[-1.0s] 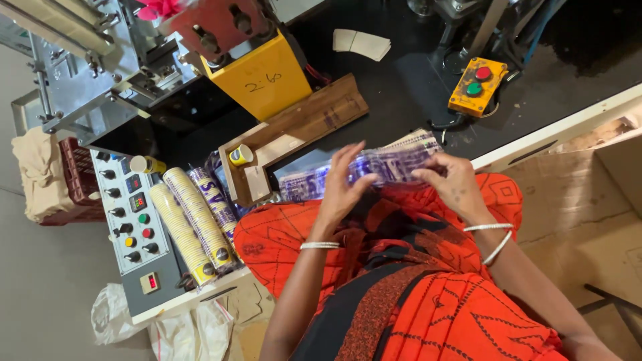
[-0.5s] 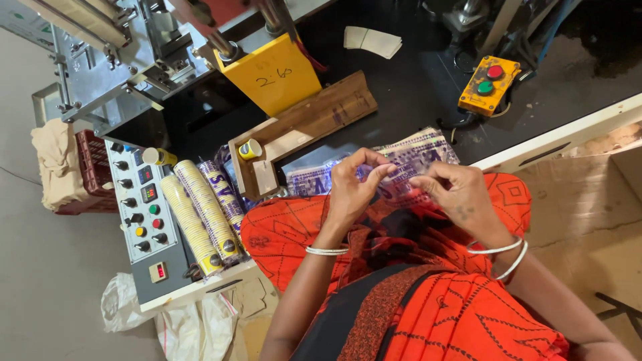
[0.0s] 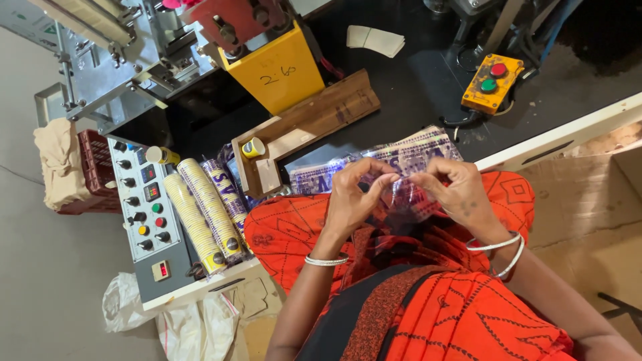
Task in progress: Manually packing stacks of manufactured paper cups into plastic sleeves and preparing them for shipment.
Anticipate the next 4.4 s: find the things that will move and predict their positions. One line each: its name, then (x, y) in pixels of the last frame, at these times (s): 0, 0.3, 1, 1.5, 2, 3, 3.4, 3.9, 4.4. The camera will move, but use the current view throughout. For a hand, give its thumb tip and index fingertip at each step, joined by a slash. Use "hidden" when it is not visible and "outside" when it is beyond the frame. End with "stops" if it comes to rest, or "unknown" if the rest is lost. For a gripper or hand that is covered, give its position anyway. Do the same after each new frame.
clear plastic sleeve with purple print: (401, 199) (397, 200) (445, 167) (414, 153) (375, 193) (374, 176) (361, 163) (338, 190) (430, 192)
left hand: (394, 175)/(391, 172) (390, 174)/(384, 172) (390, 209)/(394, 195) (299, 171)/(298, 176) (388, 186)/(383, 176) (379, 193)/(384, 187) (365, 179)/(362, 182) (263, 180)/(265, 177) (334, 193)/(332, 190)
right hand: (415, 178)/(426, 184) (418, 179)/(422, 190) (509, 124)/(504, 140) (542, 120)/(546, 133) (409, 167)/(423, 184) (403, 200)/(399, 188) (423, 207)/(418, 207) (403, 203)/(398, 196) (528, 176)/(527, 174)

